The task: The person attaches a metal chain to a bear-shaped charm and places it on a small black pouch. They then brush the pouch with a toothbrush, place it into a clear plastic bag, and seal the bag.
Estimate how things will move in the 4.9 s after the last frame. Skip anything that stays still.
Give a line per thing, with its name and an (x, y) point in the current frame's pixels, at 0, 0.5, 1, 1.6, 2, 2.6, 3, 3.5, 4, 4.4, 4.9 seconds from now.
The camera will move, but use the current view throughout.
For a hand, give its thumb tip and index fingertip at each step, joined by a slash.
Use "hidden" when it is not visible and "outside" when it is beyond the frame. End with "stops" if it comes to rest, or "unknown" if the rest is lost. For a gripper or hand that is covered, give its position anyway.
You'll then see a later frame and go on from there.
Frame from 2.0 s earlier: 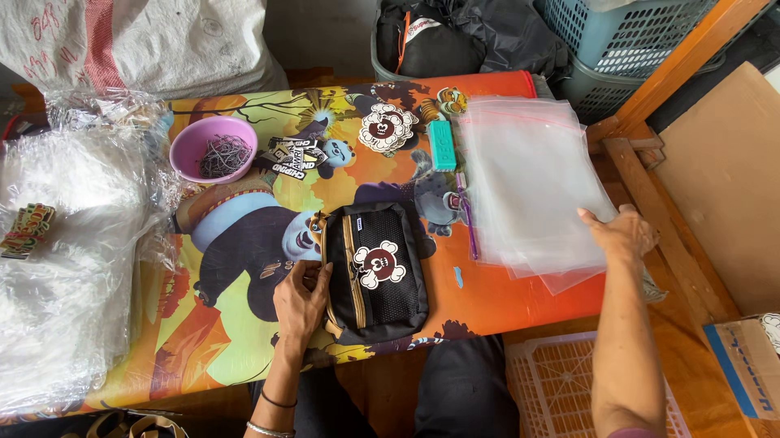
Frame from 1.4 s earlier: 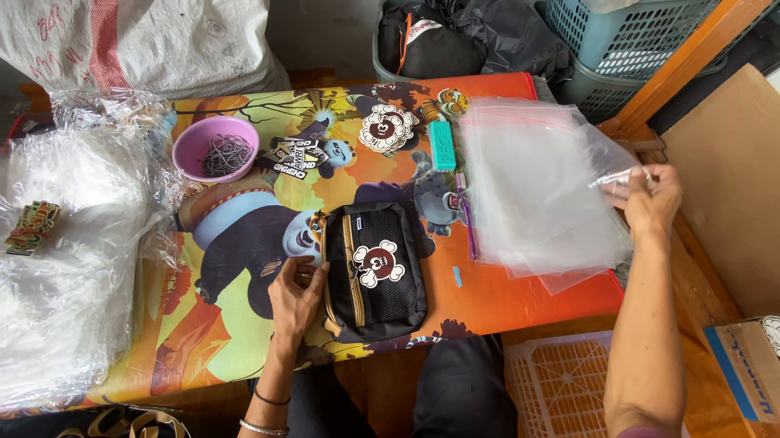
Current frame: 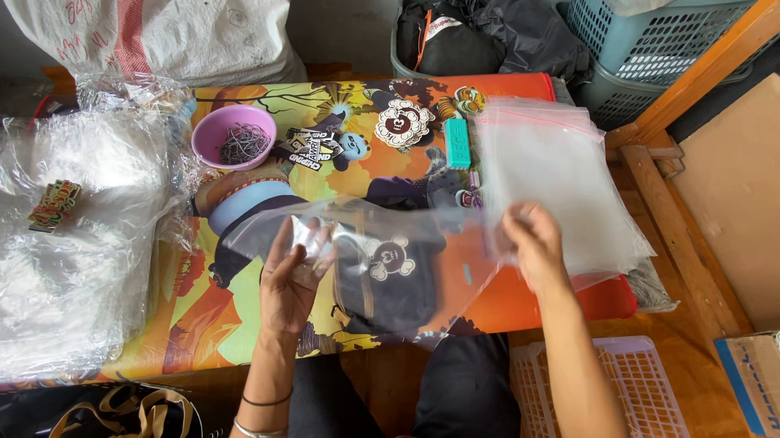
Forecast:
black pouch with bear charm: (386, 269) (386, 269) (386, 269) (442, 298) (463, 319) (527, 259) (410, 234) (395, 245) (396, 242) (398, 229) (399, 232)
clear plastic zip bag: (372, 262) (355, 246) (362, 230) (344, 209) (362, 237) (391, 251) stops
left hand: (298, 250)/(289, 216) (214, 322)/(286, 256) (320, 279)/(321, 265) (342, 250)/(325, 256) (364, 274)/(377, 260) (410, 332)/(445, 359) (356, 314)/(344, 283) (365, 321)/(341, 288) (374, 308)/(349, 281) (370, 268)/(361, 271) (382, 274)/(360, 269)
right hand: (509, 215)/(508, 213) (440, 235)/(450, 189) (434, 235)/(462, 224) (458, 303)/(467, 278) (486, 326)/(480, 291) (563, 280)/(567, 244) (437, 251)/(440, 222) (419, 260)/(441, 221) (420, 262)/(440, 234) (414, 263)/(414, 257) (384, 263)/(386, 258)

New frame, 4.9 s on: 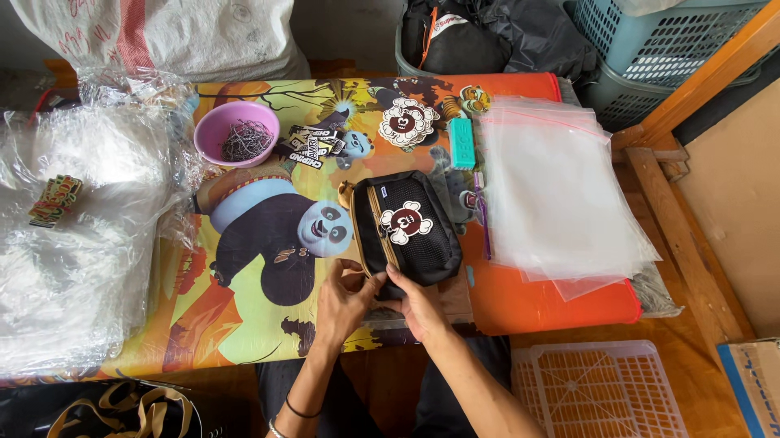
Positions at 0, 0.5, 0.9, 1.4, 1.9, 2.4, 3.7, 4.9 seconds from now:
black pouch with bear charm: (403, 235) (417, 223) (409, 230) (409, 230) (409, 230) (409, 230) (399, 225) (401, 218)
left hand: (385, 276)/(362, 270) (364, 315)/(372, 320) (367, 320)/(371, 325) (376, 307)/(377, 303) (379, 311)/(377, 300) (375, 303)/(374, 306) (381, 312)/(373, 269) (375, 309)/(369, 301)
right hand: (387, 265)/(389, 260) (410, 257)/(401, 247) (407, 286)/(388, 297) (426, 304)/(424, 309) (412, 308)/(398, 308) (419, 322)/(405, 323) (435, 252)/(438, 249) (399, 250)/(389, 248)

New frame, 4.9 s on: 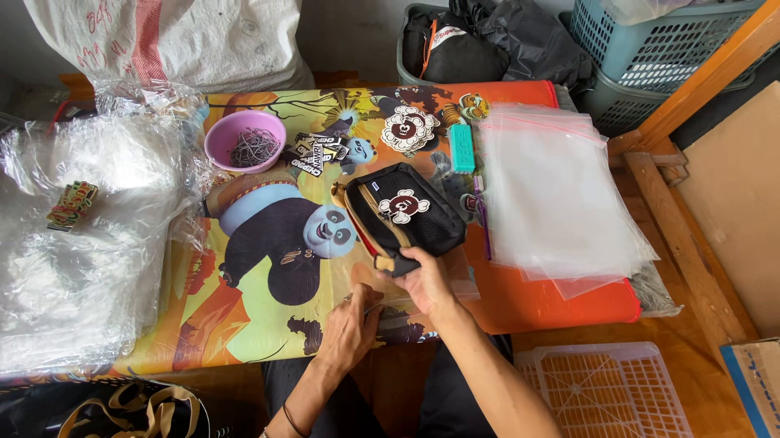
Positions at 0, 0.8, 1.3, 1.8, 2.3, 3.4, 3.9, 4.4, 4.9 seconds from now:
black pouch with bear charm: (403, 219) (479, 242) (464, 337) (475, 309) (450, 307) (436, 326) (429, 324) (413, 299) (413, 276)
clear plastic zip bag: (402, 243) (400, 238) (400, 211) (399, 221) (395, 224) (405, 227) (403, 231) (402, 236) (408, 241)
left hand: (378, 307)/(372, 300) (384, 305)/(390, 264) (368, 283)/(390, 244) (376, 298)/(402, 264) (363, 309)/(397, 269) (397, 321)/(410, 285) (459, 284)/(458, 287) (461, 282)/(464, 278) (469, 314)/(468, 311)
right hand: (402, 250)/(392, 248) (503, 302)/(491, 276) (524, 382)/(501, 367) (502, 359)/(488, 342) (457, 362)/(448, 345) (430, 390)/(429, 363) (420, 390)/(427, 354) (404, 360)/(406, 338) (404, 346)/(405, 340)

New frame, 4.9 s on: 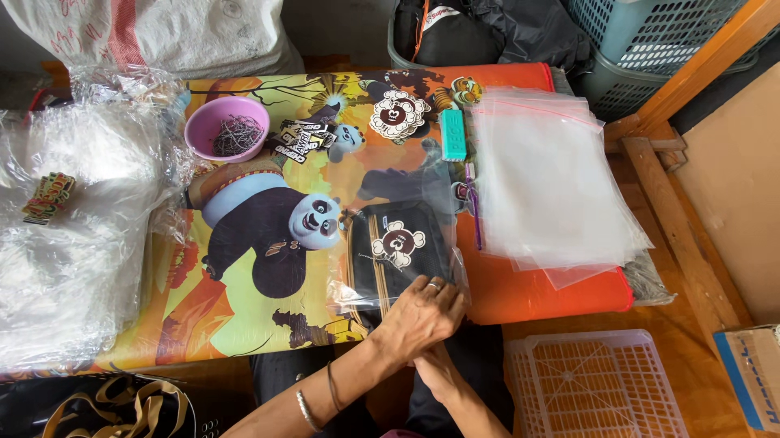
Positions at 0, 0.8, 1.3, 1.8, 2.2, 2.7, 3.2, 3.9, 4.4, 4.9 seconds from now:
black pouch with bear charm: (400, 268) (399, 239) (388, 223) (380, 214) (373, 219) stops
clear plastic zip bag: (395, 231) (398, 226) (391, 229) (381, 232) (379, 235) (378, 242) stops
purple toothbrush: (475, 208) (475, 208) (475, 208) (475, 208) (475, 208) (475, 208) (475, 208) (475, 189) (480, 175) (434, 172)
left hand: (456, 305)/(455, 303) (349, 314)/(319, 260) (324, 308)/(329, 275) (313, 314)/(313, 281) (310, 320)/(308, 283) (367, 271)/(344, 224) (371, 277)/(346, 230) (405, 321)/(393, 269) (355, 310)/(329, 264) (352, 314)/(319, 267)
right hand: (392, 338)/(394, 332) (391, 302)/(393, 313) (378, 281)/(402, 297) (374, 270)/(369, 277) (369, 281)/(384, 290) (396, 259)/(397, 218) (439, 146)/(459, 133) (489, 217)/(495, 201) (503, 203)/(509, 185) (459, 182)/(465, 185)

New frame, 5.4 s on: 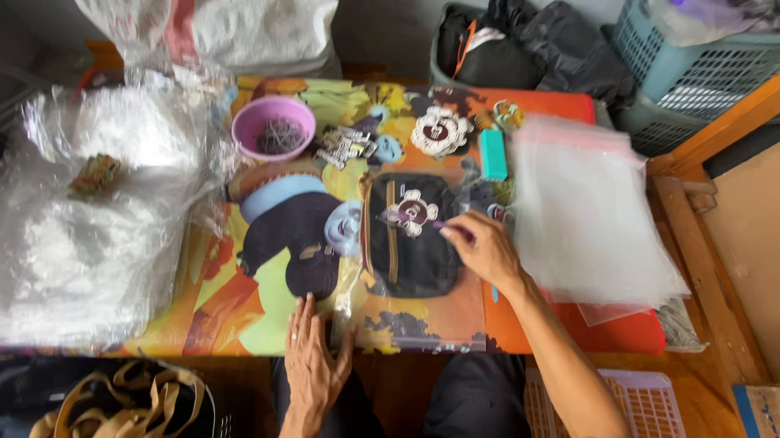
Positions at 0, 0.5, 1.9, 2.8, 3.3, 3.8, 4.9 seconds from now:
purple toothbrush: (427, 224) (379, 252) (450, 319) (514, 244) (483, 189) (450, 186) (483, 190)
left hand: (352, 330)/(332, 317) (339, 328)/(333, 337) (340, 333)/(329, 347) (437, 337)/(424, 291) (452, 334)/(434, 283) (411, 235)/(393, 192) (412, 239)/(392, 197)
right hand: (444, 230)/(447, 228) (399, 253)/(406, 253) (471, 325)/(472, 321) (522, 259)/(520, 257) (492, 204)/(497, 205) (456, 203)/(468, 191) (489, 204)/(497, 206)

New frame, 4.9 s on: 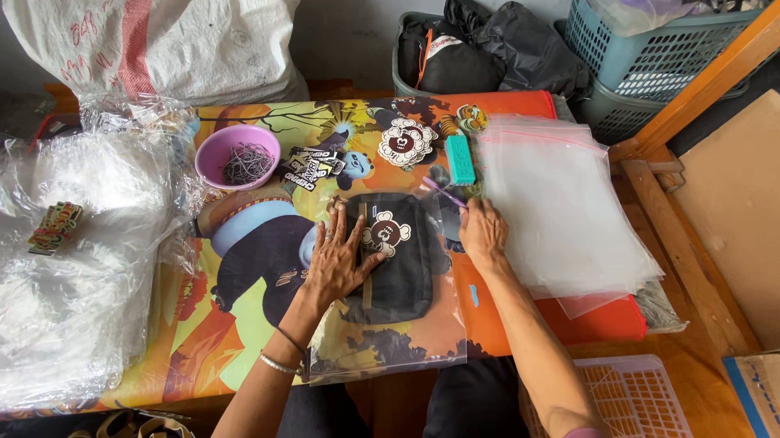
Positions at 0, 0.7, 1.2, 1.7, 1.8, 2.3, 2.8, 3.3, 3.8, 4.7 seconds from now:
teal rectangular brush: (459, 159) (459, 159) (359, 232) (380, 284) (406, 315) (355, 354) (391, 306) (342, 180) (437, 175) (489, 277)
left hand: (387, 256)/(363, 215) (365, 323)/(332, 273) (368, 344)/(334, 295) (373, 347)/(338, 293) (373, 349)/(339, 295) (323, 368)/(309, 322) (321, 374)/(287, 336) (320, 374)/(282, 336) (381, 326)/(358, 276) (365, 329)/(330, 276)
right hand: (462, 211)/(470, 211) (449, 171)/(472, 159) (373, 250)/(366, 225) (403, 303)/(389, 276) (430, 332)/(413, 307) (381, 368)/(364, 345) (423, 324)/(406, 299) (366, 191)/(352, 171) (444, 195)/(450, 174) (495, 300)/(504, 280)

